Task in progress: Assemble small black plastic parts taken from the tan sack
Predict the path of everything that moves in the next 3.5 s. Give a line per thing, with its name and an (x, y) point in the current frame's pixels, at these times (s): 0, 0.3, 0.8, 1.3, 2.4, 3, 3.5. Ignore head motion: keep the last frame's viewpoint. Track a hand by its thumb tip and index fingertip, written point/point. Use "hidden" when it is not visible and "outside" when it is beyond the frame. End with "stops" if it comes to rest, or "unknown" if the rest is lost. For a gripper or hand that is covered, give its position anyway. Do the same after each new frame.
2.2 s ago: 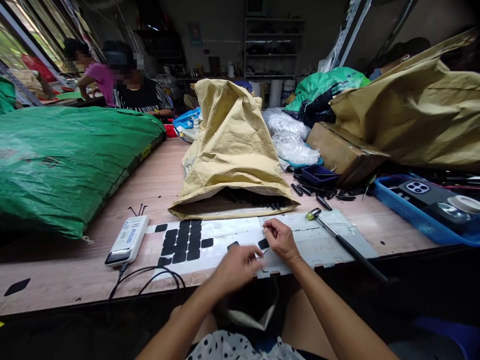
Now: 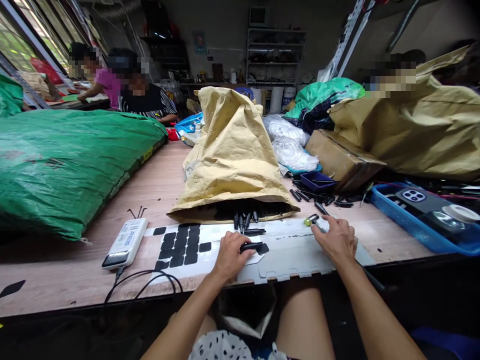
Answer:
small mallet with yellow-green head and black handle: (341, 250) (344, 251) (278, 275) (274, 275) (339, 256) stops
right hand: (314, 226)/(321, 219) (323, 231)/(324, 233) (270, 261)/(261, 248) (267, 259)/(257, 245) (318, 235)/(318, 229) stops

